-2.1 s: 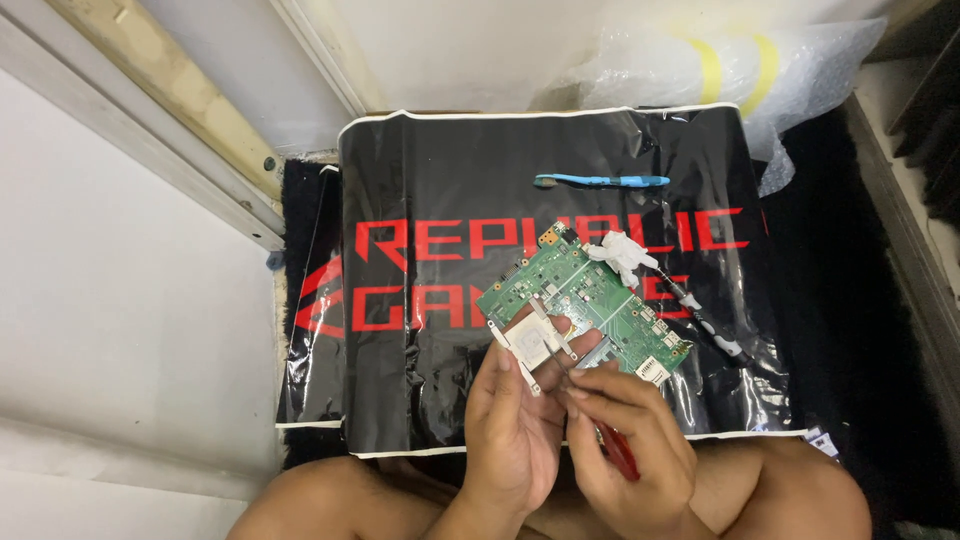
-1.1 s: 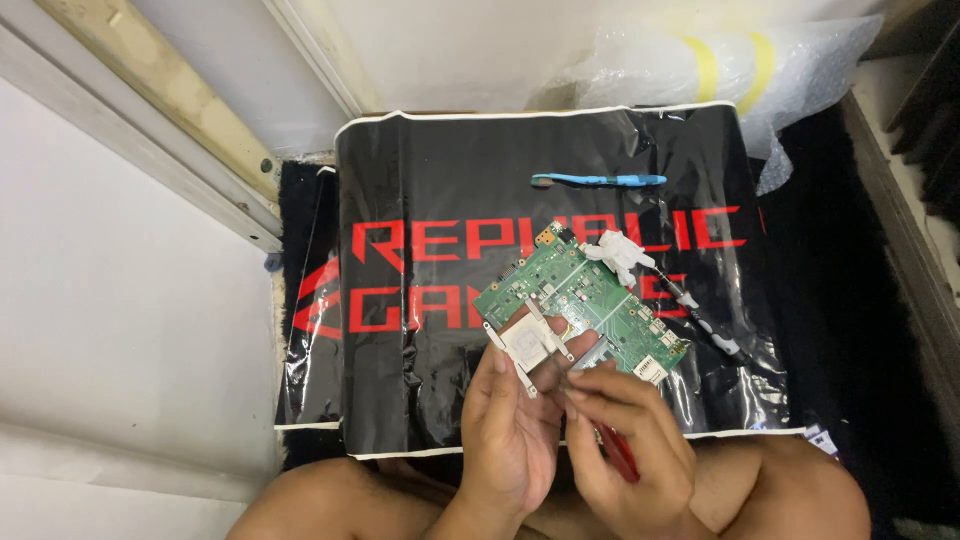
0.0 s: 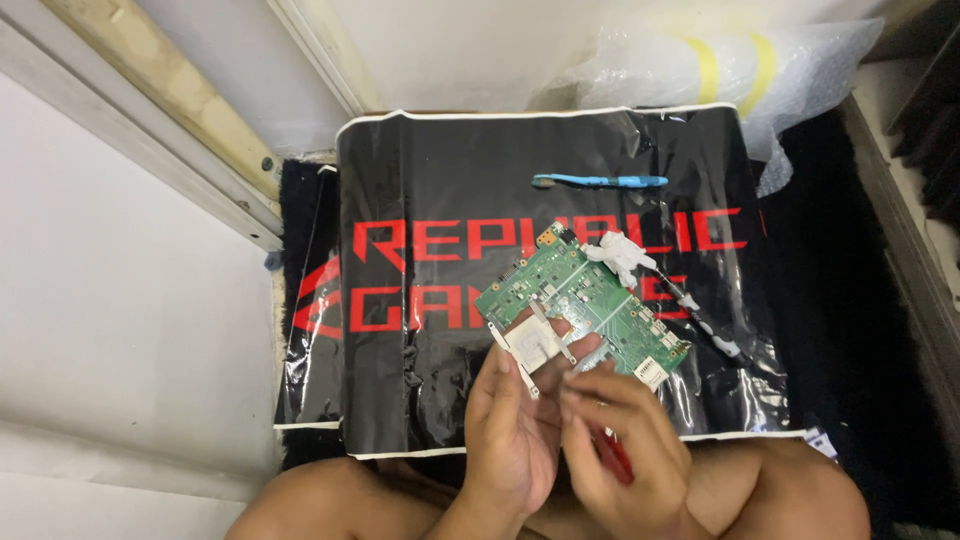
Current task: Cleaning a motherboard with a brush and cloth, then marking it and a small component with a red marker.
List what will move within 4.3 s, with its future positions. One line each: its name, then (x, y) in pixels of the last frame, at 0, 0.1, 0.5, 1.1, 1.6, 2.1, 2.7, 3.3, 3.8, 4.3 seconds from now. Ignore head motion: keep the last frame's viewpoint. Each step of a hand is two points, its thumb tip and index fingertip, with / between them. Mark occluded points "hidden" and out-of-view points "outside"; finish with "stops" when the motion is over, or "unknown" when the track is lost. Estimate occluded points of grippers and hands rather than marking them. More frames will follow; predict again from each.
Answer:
left hand: (507, 360)/(536, 312) (507, 361)/(536, 314) (514, 363)/(534, 313) (511, 366)/(539, 317) (512, 363)/(539, 316) (511, 365)/(552, 325) (507, 362)/(550, 324) (508, 363)/(546, 324) (510, 361)/(546, 323) (515, 364)/(550, 330)

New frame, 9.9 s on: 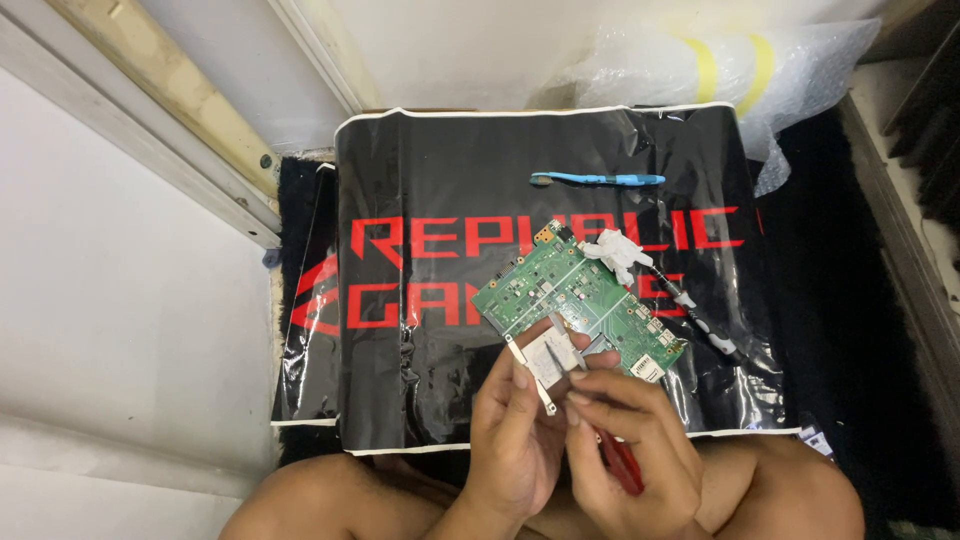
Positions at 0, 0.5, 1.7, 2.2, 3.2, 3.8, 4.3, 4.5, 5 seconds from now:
left hand: (526, 372)/(557, 325) (525, 372)/(556, 328) (519, 367)/(550, 327) (516, 364)/(552, 326) (520, 362)/(539, 310) stops
right hand: (568, 418)/(581, 408) (567, 420)/(577, 409) (563, 426)/(572, 417) (563, 425)/(576, 421) (561, 422)/(572, 415) (562, 435)/(574, 429) (566, 419)/(573, 408) stops

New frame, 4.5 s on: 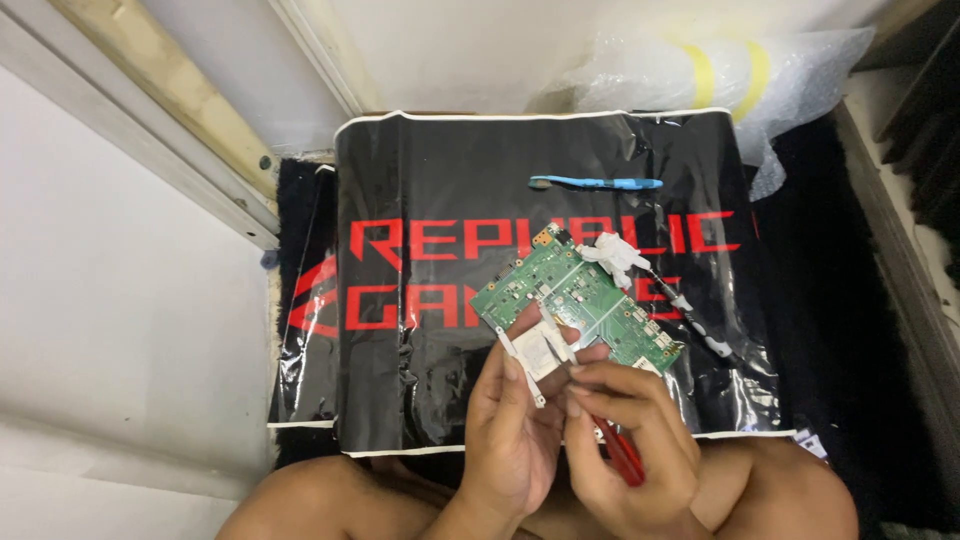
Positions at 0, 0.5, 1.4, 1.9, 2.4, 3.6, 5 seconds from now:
right hand: (568, 408)/(580, 400) (568, 417)/(577, 406) (559, 425)/(570, 418) stops

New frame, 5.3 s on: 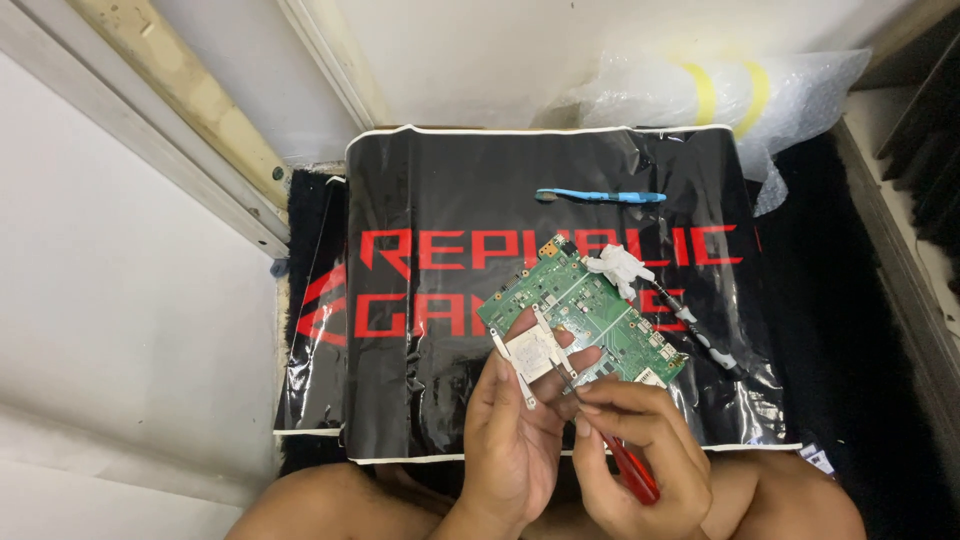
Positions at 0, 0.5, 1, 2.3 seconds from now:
right hand: (575, 429)/(588, 423) (569, 421)/(578, 415) (563, 419)/(572, 410) (569, 416)/(582, 406)

